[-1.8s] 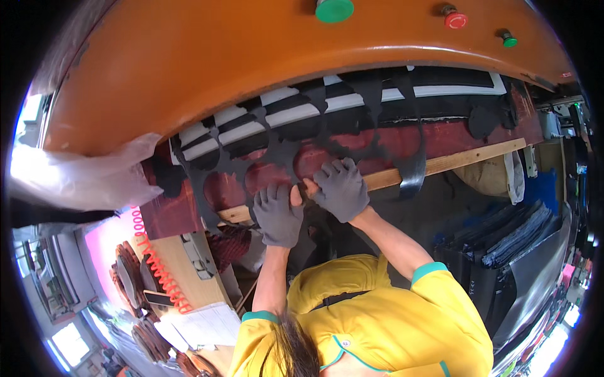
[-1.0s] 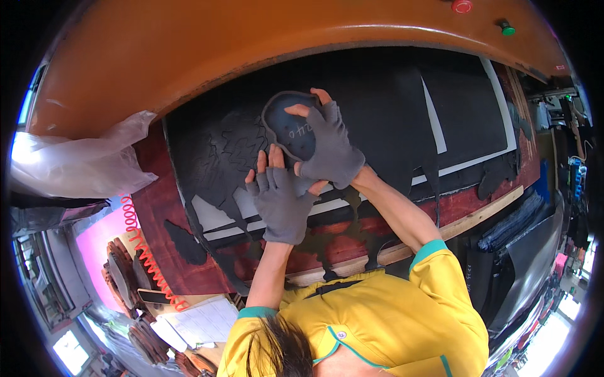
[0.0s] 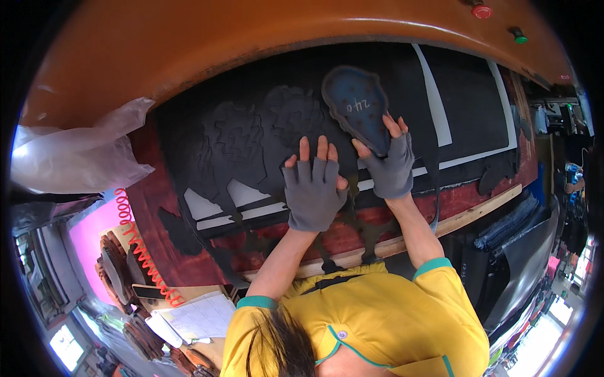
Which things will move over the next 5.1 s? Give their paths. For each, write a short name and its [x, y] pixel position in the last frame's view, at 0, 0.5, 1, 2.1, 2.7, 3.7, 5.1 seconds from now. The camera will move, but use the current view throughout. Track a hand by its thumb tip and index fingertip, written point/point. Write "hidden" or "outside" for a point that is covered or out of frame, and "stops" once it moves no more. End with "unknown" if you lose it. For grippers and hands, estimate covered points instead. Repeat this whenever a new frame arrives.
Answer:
blue metal cutting die marked 240: [357, 106] [345, 57] [345, 57] [345, 57] [391, 113] [387, 71] [399, 62]
dark red sliding board with wooden edge: [359, 234] [365, 175] [368, 129] [365, 185] [376, 230] [376, 230] [351, 148]
left hand: [333, 175]/[330, 145] [321, 93]/[304, 62] [350, 68]/[322, 21] [327, 186]/[305, 173] [365, 170]/[325, 135] [351, 119]/[323, 96] [322, 174]/[314, 177]
right hand: [357, 143]/[385, 116] [356, 131]/[380, 110] [335, 148]/[347, 147] [359, 178]/[372, 165] [396, 144]/[389, 77] [380, 100]/[405, 76] [364, 151]/[375, 156]

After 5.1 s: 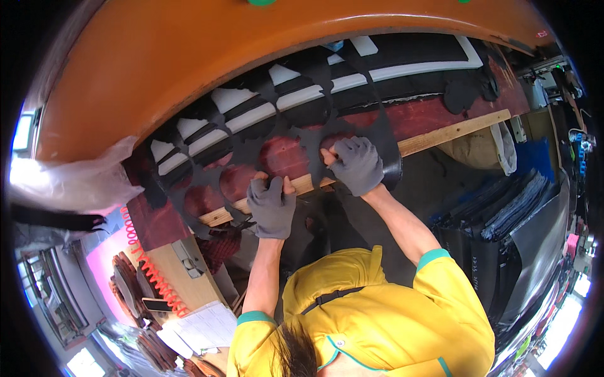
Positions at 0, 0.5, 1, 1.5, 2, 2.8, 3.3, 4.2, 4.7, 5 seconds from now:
blue metal cutting die marked 240: [333, 45] [333, 45] [348, 116] [405, 138] [324, 73] [326, 85] stops
black rubber sheet with cutouts: [260, 94] [260, 94] [263, 137] [276, 173] [259, 182] [253, 172] [254, 170] [261, 138] stops
dark red sliding board with wooden edge: [326, 151] [359, 226] stops
bunch of cut black rubber sole pieces: hidden hidden hidden hidden hidden [210, 236] [225, 220] [221, 151] [300, 218] [264, 178]
left hand: [287, 182]/[280, 186] [307, 205]/[287, 189] [327, 212]/[311, 178] [340, 256]/[349, 227] [262, 264]/[234, 266] [231, 269]/[233, 254] [226, 265]/[230, 255] [270, 269]/[256, 258] [301, 235]/[302, 227] [303, 243]/[299, 231]
right hand: [327, 152]/[339, 156] [352, 180]/[361, 167] [358, 150]/[344, 95] [419, 170]/[394, 94] [321, 89]/[314, 38] [235, 264]/[225, 254] [231, 254]/[227, 246] [223, 109]/[224, 105] [314, 237]/[298, 224] [271, 161]/[262, 151]

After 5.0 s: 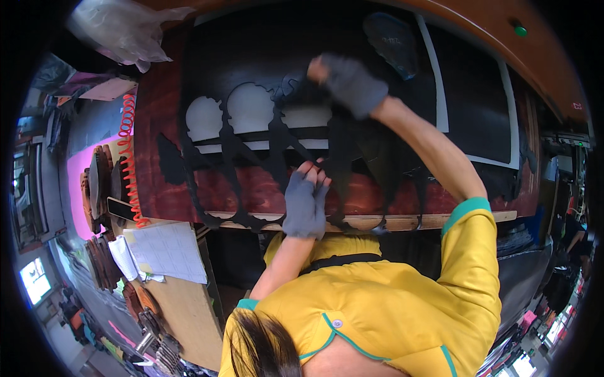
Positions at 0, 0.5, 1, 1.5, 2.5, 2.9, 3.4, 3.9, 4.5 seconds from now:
bunch of cut black rubber sole pieces: [304, 92] [364, 137] [416, 39] [412, 129] [483, 91] [404, 115] [375, 133] [361, 144] [164, 159]
left hand: [312, 172]/[310, 161] [370, 172]/[364, 156] [382, 201]/[376, 174] [414, 180]/[411, 174] [422, 220]/[419, 185] [365, 142]/[386, 117] [346, 153]/[357, 149] [338, 174]/[343, 160] [163, 168]/[156, 171]
right hand: [319, 79]/[314, 68] [373, 161]/[369, 143] [443, 46]/[443, 34] [421, 169]/[418, 148] [499, 93]/[490, 87] [435, 96]/[422, 92] [436, 87]/[414, 83] [385, 69]/[384, 85] [352, 73]/[355, 70]

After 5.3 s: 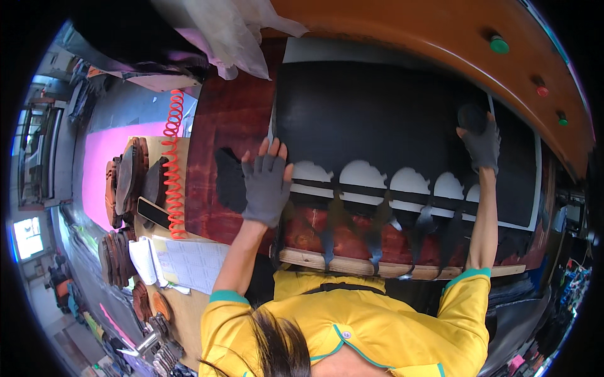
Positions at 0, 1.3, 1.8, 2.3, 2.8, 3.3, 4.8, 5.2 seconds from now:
blue metal cutting die marked 240: [472, 121] [333, 131] [328, 119] [331, 67] hidden hidden [382, 109] [377, 111]
black rubber sheet with cutouts: [377, 137] [397, 151] [394, 138] [396, 96] stops
dark red sliding board with wooden edge: [396, 245] [396, 245] [396, 245] [408, 197] [408, 161] [409, 151] [401, 223] [401, 223]
left hand: [289, 166]/[282, 145] [308, 173]/[302, 150] [309, 161]/[297, 140] [313, 100]/[302, 84] [363, 159]/[356, 153] [363, 153]/[357, 150] [333, 147]/[297, 126] [349, 156]/[342, 140]
right hand: [462, 129]/[490, 110] [324, 173]/[350, 134] [318, 157]/[352, 113] [390, 140]/[431, 121] [469, 30]/[517, 39] [377, 162]/[386, 151] [366, 150]/[386, 90] [372, 159]/[397, 124]

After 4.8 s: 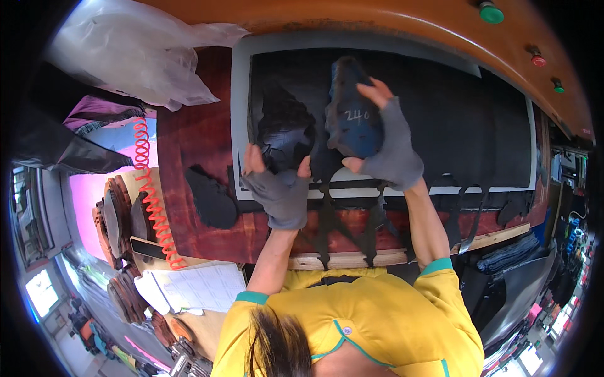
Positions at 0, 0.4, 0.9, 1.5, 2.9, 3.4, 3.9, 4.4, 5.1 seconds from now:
blue metal cutting die marked 240: [354, 111] [349, 108] [351, 45] hidden [381, 93] [403, 119] [390, 72] hidden hidden
dark red sliding board with wooden edge: [392, 231] [392, 231] [410, 165] [402, 136] [407, 228] [407, 228] [407, 228] [421, 139] [419, 130]
left hand: [306, 157]/[261, 144] [326, 161]/[315, 145] [340, 142]/[327, 121] [363, 160]/[350, 149] [349, 155]/[326, 130] [351, 151]/[334, 132] [341, 103]/[325, 87] [381, 150]/[371, 138] [368, 141]/[359, 137]
right hand: [343, 157]/[356, 83] [352, 158]/[374, 117] [392, 41]/[478, 32] [372, 166]/[378, 150] [388, 130]/[380, 65] [391, 161]/[421, 122] [382, 109]/[419, 69] outside [383, 152]/[392, 151]

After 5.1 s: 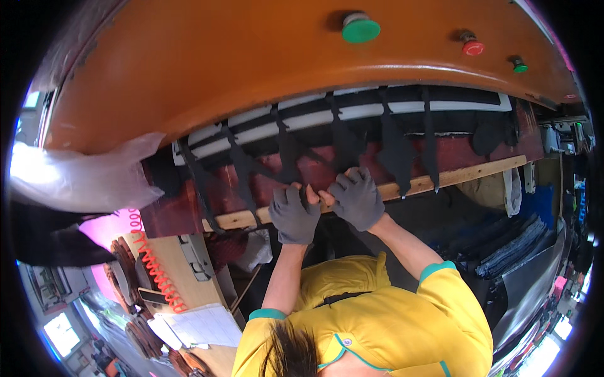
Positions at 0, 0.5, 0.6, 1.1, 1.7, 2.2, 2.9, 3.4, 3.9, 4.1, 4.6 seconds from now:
blue metal cutting die marked 240: hidden [294, 112] [294, 112] [314, 163] [354, 162] [355, 107] [355, 107] [355, 107] [355, 107] [346, 133] [426, 152]
dark red sliding board with wooden edge: [354, 170] [355, 215] [357, 268] [357, 268] [357, 268] [357, 268] [376, 161] [364, 170] [373, 227] stops
left hand: [309, 189]/[298, 187] [312, 212]/[297, 212] [306, 190]/[282, 183] [314, 208]/[287, 185] [313, 207]/[285, 188] [306, 147]/[269, 123] [326, 184]/[306, 165] [316, 197]/[307, 201] [324, 197]/[310, 188] [326, 178]/[305, 158] [328, 201]/[306, 181]
right hand: [328, 195]/[337, 192] [330, 225]/[340, 215] [320, 202]/[341, 167] [332, 201]/[337, 130] [365, 196]/[385, 147] [351, 144]/[384, 108] [332, 198]/[340, 191] [335, 197]/[344, 192] [355, 194]/[373, 162] [342, 163]/[344, 108] [406, 184]/[417, 110]

